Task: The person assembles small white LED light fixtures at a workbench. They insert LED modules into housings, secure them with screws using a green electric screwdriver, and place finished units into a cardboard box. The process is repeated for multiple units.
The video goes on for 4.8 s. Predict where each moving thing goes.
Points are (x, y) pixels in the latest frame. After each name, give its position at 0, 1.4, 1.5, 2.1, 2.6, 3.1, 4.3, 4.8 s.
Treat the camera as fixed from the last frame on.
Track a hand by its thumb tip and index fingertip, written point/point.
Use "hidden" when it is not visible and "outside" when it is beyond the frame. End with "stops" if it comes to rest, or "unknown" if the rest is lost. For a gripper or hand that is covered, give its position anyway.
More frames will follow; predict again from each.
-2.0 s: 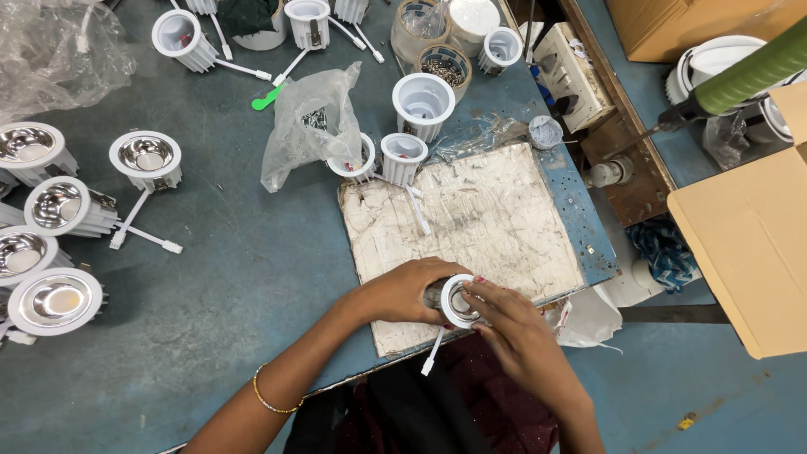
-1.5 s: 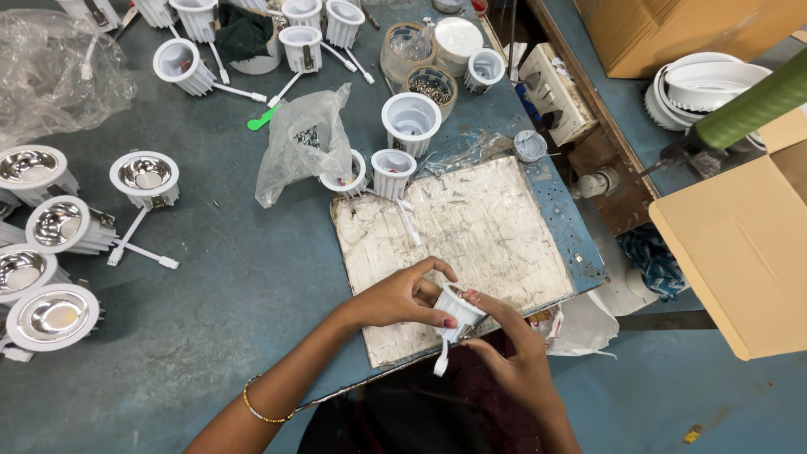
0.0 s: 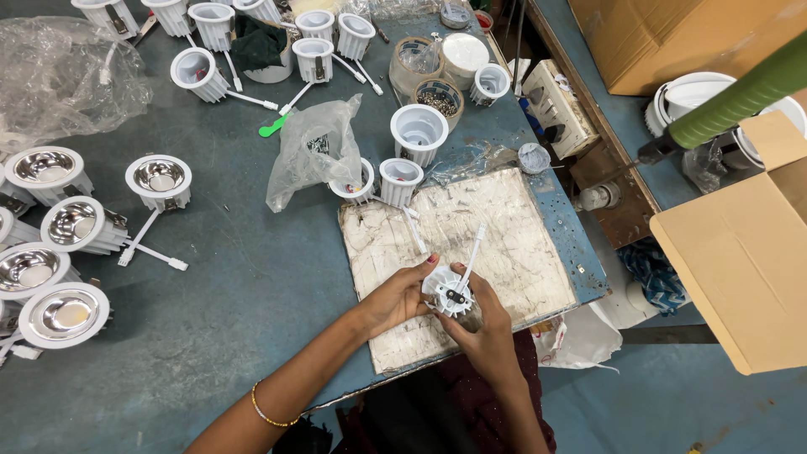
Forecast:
small white LED light fixture with cable: (448, 291) (456, 286) (456, 281) (457, 286) (463, 298) (461, 306) (457, 306) (454, 314)
left hand: (429, 256)/(452, 277) (426, 265)/(441, 266) (429, 263)/(443, 264) (437, 269)/(457, 274) (447, 274)/(463, 286) (448, 280)/(460, 301) (445, 280)/(460, 293) (451, 303)/(457, 310)
right hand: (438, 317)/(458, 267) (440, 304)/(472, 263) (440, 301)/(472, 261) (441, 305)/(470, 264) (452, 321)/(473, 274) (454, 329)/(467, 280) (451, 331)/(464, 278) (453, 340)/(456, 288)

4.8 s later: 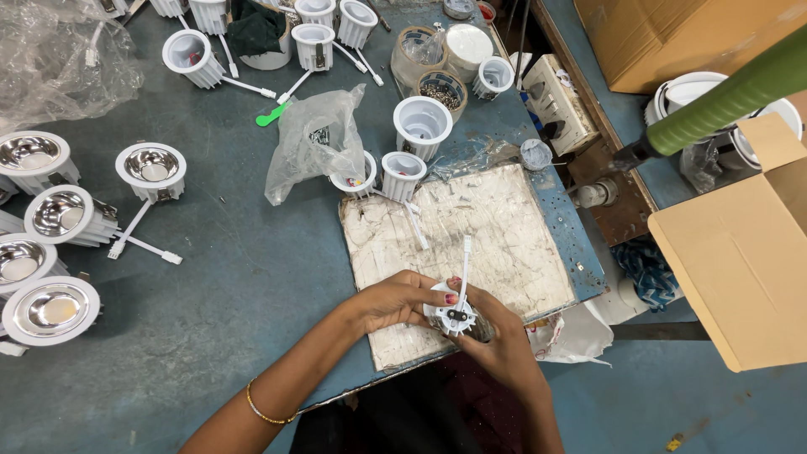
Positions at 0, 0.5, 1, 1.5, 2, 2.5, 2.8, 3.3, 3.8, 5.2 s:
small white LED light fixture with cable: (451, 310) (451, 314) (453, 310) (463, 287) (451, 276) (450, 277) (449, 278) (446, 269) (447, 288) (450, 280)
left hand: (449, 299)/(454, 306) (449, 303)/(459, 304) (451, 296)/(463, 293) (437, 270)/(455, 274) (423, 257)/(445, 267) (436, 269)/(454, 269) (439, 273)/(455, 268) (435, 279)/(447, 255) (441, 291)/(456, 275) (440, 286)/(441, 270)
right hand: (450, 336)/(454, 284) (454, 341)/(453, 286) (453, 335)/(456, 282) (450, 310)/(474, 264) (436, 294)/(474, 257) (435, 296)/(471, 259) (432, 297)/(468, 259) (430, 290)/(474, 252) (477, 298)/(462, 281) (475, 291)/(466, 276)

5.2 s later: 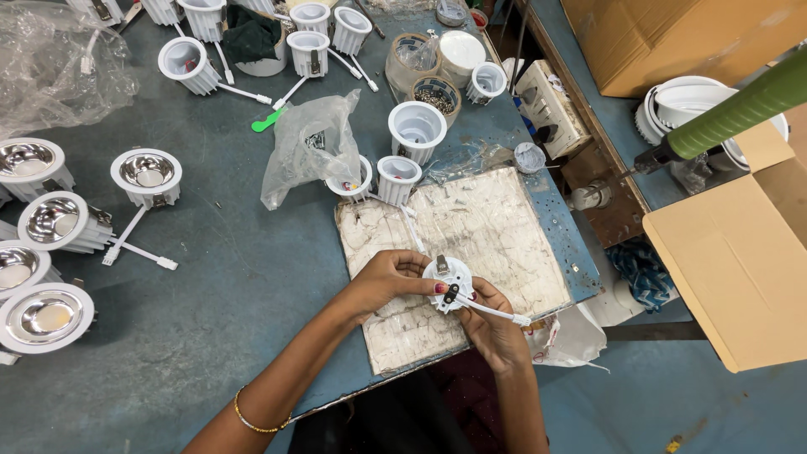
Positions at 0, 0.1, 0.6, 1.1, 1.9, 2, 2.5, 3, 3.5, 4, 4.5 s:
left hand: (437, 289)/(438, 273) (438, 289)/(438, 273) (439, 286)/(440, 265) (441, 289)/(453, 270) (437, 278)/(447, 266) (437, 277)/(446, 265) (436, 274)/(442, 262) (439, 271)/(442, 264) stops
right hand: (472, 295)/(463, 280) (472, 294)/(463, 280) (471, 295)/(463, 281) (471, 295)/(463, 283) (474, 286)/(463, 279) (468, 291)/(460, 279) (482, 266)/(475, 261) (459, 204)/(459, 196) (478, 267)/(471, 254) (465, 276)/(460, 261) (465, 274)/(462, 259)

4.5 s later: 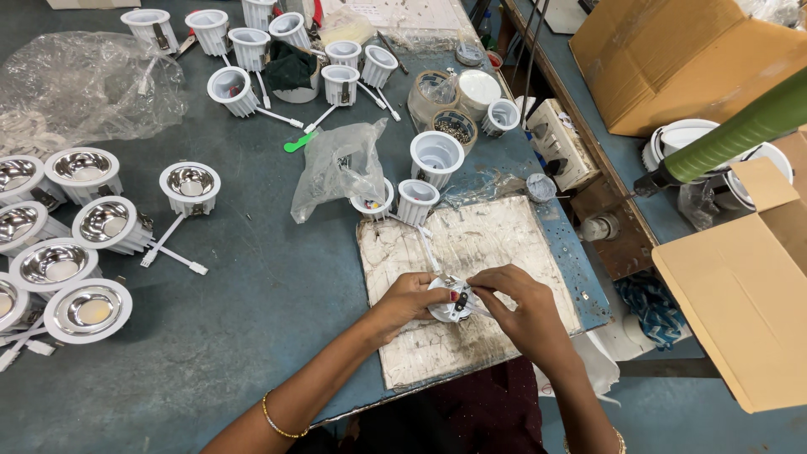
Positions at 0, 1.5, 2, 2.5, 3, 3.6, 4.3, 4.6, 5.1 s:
small white LED light fixture with cable: (450, 299) (425, 289) (432, 294) (439, 296) (441, 296) (443, 295) (446, 297) (446, 294) (453, 298)
green electric screwdriver: (735, 134) (735, 134) (735, 134) (735, 134) (735, 134) (735, 134) (735, 134) (735, 134) (775, 111)
small metal screw: hidden hidden (490, 262) (456, 311) (451, 308) (453, 307) (451, 311) hidden hidden
left hand: (454, 293)/(455, 294) (424, 281)/(430, 285) (430, 283)/(437, 288) (439, 287)/(444, 290) (442, 287)/(446, 290) (445, 287)/(447, 288) (448, 288)/(449, 291) (446, 285)/(448, 292) (453, 288)/(457, 293)
right hand: (476, 295)/(474, 281) (466, 224)/(468, 220) (495, 268)/(491, 259) (464, 320)/(463, 310) (454, 321)/(457, 313) (454, 317)/(460, 310) (449, 325)/(453, 317) (505, 300)/(498, 290) outside/(758, 118)

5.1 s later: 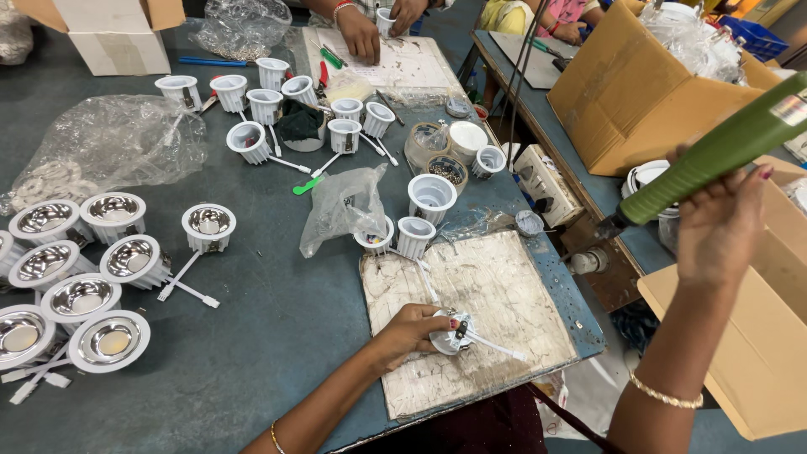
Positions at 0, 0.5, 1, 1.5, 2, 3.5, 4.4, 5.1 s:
small white LED light fixture with cable: (453, 332) (453, 345) (452, 348) (451, 348) (450, 349) (453, 338) (453, 341) (453, 351)
green electric screwdriver: (719, 151) (710, 240) (660, 258) (651, 251) (649, 248) (666, 304) (650, 310) (685, 279)
left hand: (452, 321)/(457, 327) (454, 336)/(459, 343) (459, 339)/(457, 347) (458, 337)/(460, 345) (459, 339)/(459, 345) (460, 328)/(459, 336) (460, 332)/(461, 339) (462, 345)/(448, 327)
right hand: (769, 185)/(717, 157) outside/(677, 253) (760, 318)/(614, 279) (738, 328)/(615, 269) (724, 320)/(601, 274) (774, 385)/(622, 317) (732, 372)/(587, 319) (785, 331)/(637, 290)

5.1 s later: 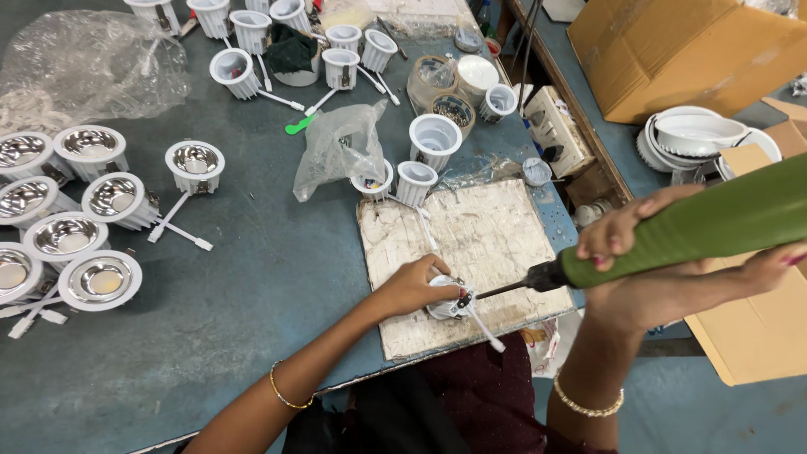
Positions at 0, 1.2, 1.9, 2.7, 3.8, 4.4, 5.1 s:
small white LED light fixture with cable: (450, 298) (466, 337) (468, 331) (466, 330) (473, 327) stops
green electric screwdriver: (700, 224) (691, 318) (675, 319) (678, 311) (687, 294) (653, 267) (651, 258)
left hand: (459, 293)/(446, 276) (456, 363)/(489, 330) (458, 357)/(488, 322) (457, 356)/(486, 320) (462, 354)/(491, 318) (470, 360)/(498, 317) (470, 357)/(496, 316)
right hand: (787, 283)/(641, 240) outside/(673, 303) outside/(656, 289) (761, 369)/(641, 301) outside/(680, 270) (770, 344)/(628, 261) (764, 315)/(616, 257)

